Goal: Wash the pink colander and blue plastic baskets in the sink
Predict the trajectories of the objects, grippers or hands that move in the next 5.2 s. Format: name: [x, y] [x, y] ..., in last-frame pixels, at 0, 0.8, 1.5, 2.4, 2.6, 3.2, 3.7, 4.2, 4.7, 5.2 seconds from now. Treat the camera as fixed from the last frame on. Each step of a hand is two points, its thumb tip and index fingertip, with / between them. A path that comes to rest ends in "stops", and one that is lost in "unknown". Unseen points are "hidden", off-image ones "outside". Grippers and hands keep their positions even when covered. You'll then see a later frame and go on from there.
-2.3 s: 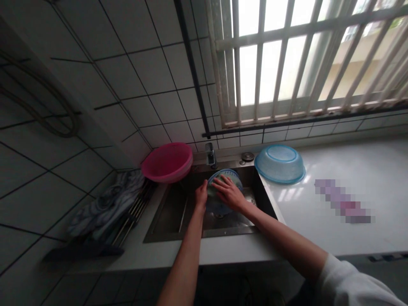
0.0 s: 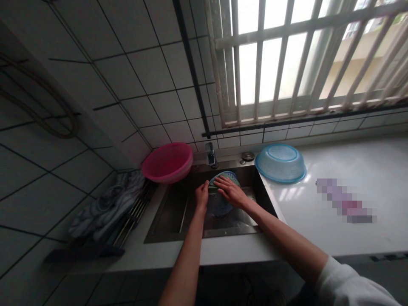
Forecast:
green scouring cloth: [217, 184] [221, 182] [218, 185] [217, 184] [233, 175] [223, 181] [224, 183] [220, 185] [216, 190] [224, 179]
right hand: [218, 191]/[213, 182] [227, 182]/[224, 173] [222, 189]/[220, 178] [220, 190]/[216, 178] [230, 179]/[228, 170] [229, 181]/[226, 172] [218, 192]/[212, 183] [225, 186]/[223, 177] [220, 192]/[215, 182] [228, 180]/[225, 172]

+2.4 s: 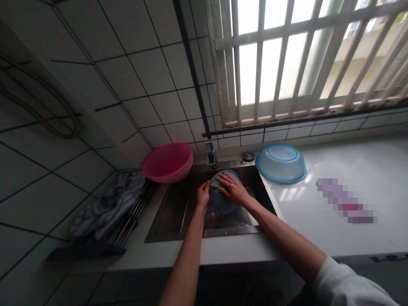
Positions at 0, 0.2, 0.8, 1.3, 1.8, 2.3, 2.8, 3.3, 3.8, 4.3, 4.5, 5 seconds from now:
green scouring cloth: [217, 184] [233, 175] [224, 181] [225, 183] [220, 185] [216, 190] [225, 179] [218, 186] [222, 183] [220, 186] [216, 189] [219, 184]
left hand: [211, 179]/[212, 185] [210, 179]/[212, 185] [210, 180]/[213, 185] [210, 183]/[213, 185] [207, 184]/[211, 184] [210, 182]/[210, 185] [212, 178]/[214, 187] [209, 183]/[212, 183] [209, 180]/[212, 187] [211, 180]/[213, 187] [207, 185]/[207, 178] [208, 180]/[210, 188]
right hand: [220, 190]/[216, 178] [230, 179]/[229, 170] [229, 181]/[227, 172] [219, 192]/[212, 183] [225, 186]/[224, 177] [220, 192]/[216, 182] [229, 180]/[226, 172] [220, 192]/[215, 181] [228, 181]/[225, 174] [224, 187]/[223, 176] [219, 194]/[216, 181] [225, 185]/[223, 175]

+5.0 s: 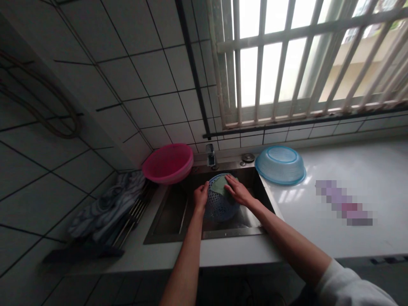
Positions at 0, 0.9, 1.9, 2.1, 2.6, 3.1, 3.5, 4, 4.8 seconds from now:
green scouring cloth: [219, 185] [220, 191] [224, 182] [230, 184] [222, 187] [224, 185] [224, 183] [238, 183] [220, 185]
left hand: [208, 181]/[210, 189] [211, 182]/[212, 188] [208, 180]/[211, 190] [207, 181]/[210, 190] [200, 181]/[205, 188] [196, 183]/[202, 188] [200, 182]/[205, 188] [212, 180]/[214, 188] [210, 180]/[213, 190]
right hand: [225, 186]/[224, 176] [224, 189]/[220, 179] [229, 181]/[227, 174] [221, 190]/[214, 183] [218, 196]/[207, 187] [218, 198]/[209, 186] [227, 184]/[225, 171] [224, 185]/[218, 179] [222, 190]/[219, 181]

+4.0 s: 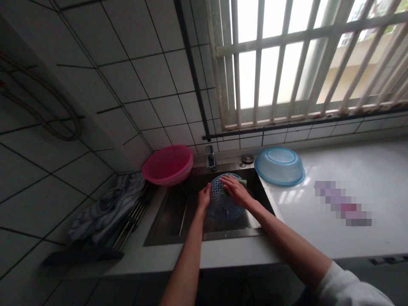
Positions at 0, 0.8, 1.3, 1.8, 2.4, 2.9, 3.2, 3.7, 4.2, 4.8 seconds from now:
blue perforated plastic basket: [226, 197] [223, 196] [222, 197] [224, 198] [223, 196] [223, 199] [222, 196] [223, 195] [221, 195] [228, 207]
green scouring cloth: [237, 184] [219, 186] [221, 183] [224, 181] [228, 181] [219, 188] [225, 181] [221, 187] [235, 185] [239, 182]
left hand: [212, 181]/[214, 189] [210, 181]/[212, 192] [206, 184]/[209, 182] [209, 181]/[210, 193] [209, 181]/[211, 191] [211, 183]/[211, 191] [206, 182]/[208, 193] [207, 182]/[210, 191] [215, 186]/[213, 195] [210, 187]/[208, 179]
right hand: [223, 187]/[218, 180] [221, 191]/[219, 182] [226, 186]/[225, 180] [229, 183]/[226, 176] [231, 183]/[228, 176] [220, 196]/[212, 189] [229, 183]/[226, 176] [223, 191]/[218, 185] [233, 181]/[232, 181] [239, 188]/[234, 180]

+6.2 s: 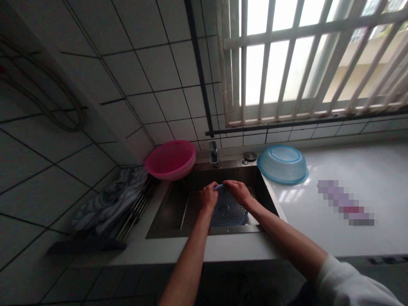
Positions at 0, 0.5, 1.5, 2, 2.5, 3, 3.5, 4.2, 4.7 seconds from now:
left hand: [215, 190]/[220, 189] [216, 186]/[221, 181] [211, 186]/[214, 183] [207, 186]/[208, 183] [213, 188]/[216, 185] [216, 187]/[219, 184] [213, 186]/[216, 183] [214, 187]/[218, 184] [218, 186]/[220, 179]
right hand: [230, 187]/[222, 183] [236, 183]/[227, 179] [236, 184]/[229, 178] [240, 181]/[235, 177] [227, 187]/[222, 185] [232, 185]/[225, 180] [234, 184]/[230, 179] [230, 184]/[224, 178] [231, 184]/[224, 180]

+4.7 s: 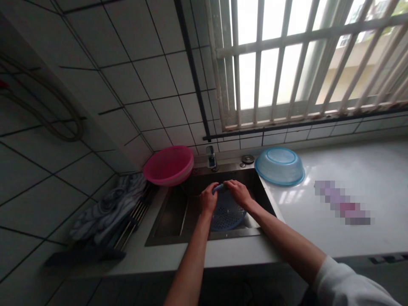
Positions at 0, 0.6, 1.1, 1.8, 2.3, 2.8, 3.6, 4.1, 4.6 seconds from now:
left hand: [216, 190]/[219, 183] [215, 190]/[219, 187] [214, 191]/[219, 188] [209, 190]/[211, 188] [207, 190]/[208, 188] [206, 190]/[207, 188] [214, 192]/[218, 190] [215, 191]/[216, 181] [217, 189]/[221, 185]
right hand: [230, 188]/[222, 184] [231, 187]/[223, 183] [229, 188]/[222, 184] [236, 184]/[233, 181] [237, 183]/[234, 179] [238, 182]/[235, 178] [228, 188]/[222, 185] [234, 186]/[229, 182] [228, 188]/[223, 185]

